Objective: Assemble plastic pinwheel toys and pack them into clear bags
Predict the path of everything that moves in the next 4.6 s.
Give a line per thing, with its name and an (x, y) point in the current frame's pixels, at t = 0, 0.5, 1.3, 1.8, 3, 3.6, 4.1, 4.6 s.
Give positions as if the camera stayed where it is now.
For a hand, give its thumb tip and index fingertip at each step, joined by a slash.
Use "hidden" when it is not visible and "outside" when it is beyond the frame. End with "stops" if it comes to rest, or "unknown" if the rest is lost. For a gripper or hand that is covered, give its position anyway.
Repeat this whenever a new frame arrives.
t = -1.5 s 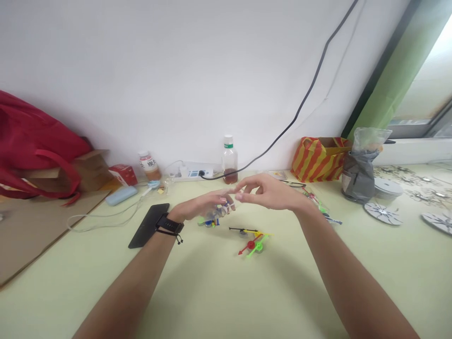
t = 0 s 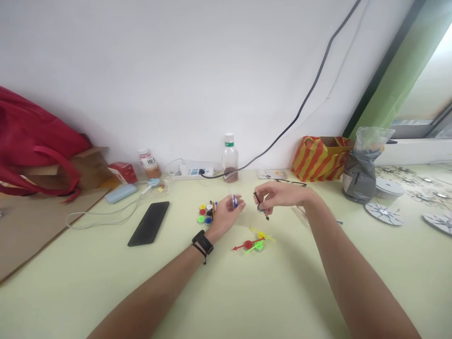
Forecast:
small clear plastic bag: (237, 199) (239, 201) (239, 202) (240, 202) (245, 199) (247, 208) (248, 211) (248, 212)
blue plastic spinner arrow: (234, 202) (237, 204) (239, 205) (239, 204) (247, 204) (252, 213) stops
black plastic spinner arrow: (261, 206) (256, 175) (251, 188) (254, 186) (256, 199) (257, 211) (258, 210) (246, 203)
left hand: (246, 204)/(243, 198) (248, 207)/(244, 199) (249, 208)/(246, 200) (249, 208)/(246, 200) (253, 213)/(243, 195) (256, 216)/(252, 210) (258, 219)/(252, 211) (257, 218)/(249, 215)
right hand: (262, 211)/(264, 208) (254, 172)/(259, 173) (253, 174)/(254, 174) (257, 175)/(258, 177) (252, 181)/(255, 191) (245, 200)/(259, 205) (249, 204)/(267, 210) (257, 192)/(249, 195)

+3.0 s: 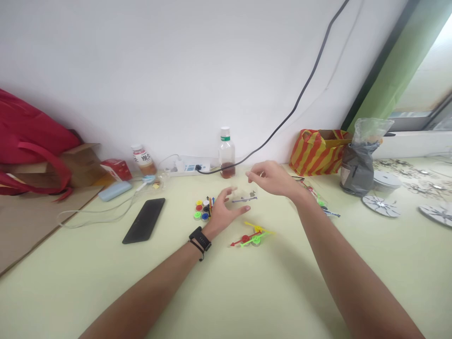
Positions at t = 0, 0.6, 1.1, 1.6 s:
small clear plastic bag: (242, 194) (244, 203) (244, 205) (245, 207)
blue plastic spinner arrow: (244, 199) (249, 208) stops
black plastic spinner arrow: (252, 192) (253, 204) (254, 203) (242, 197)
left hand: (249, 208)/(239, 189) (253, 211)/(249, 204) (254, 213)/(249, 206) (254, 212)/(246, 210)
right hand: (248, 174)/(251, 185) (241, 194)/(255, 199) (245, 198)/(264, 204) (254, 186)/(246, 189)

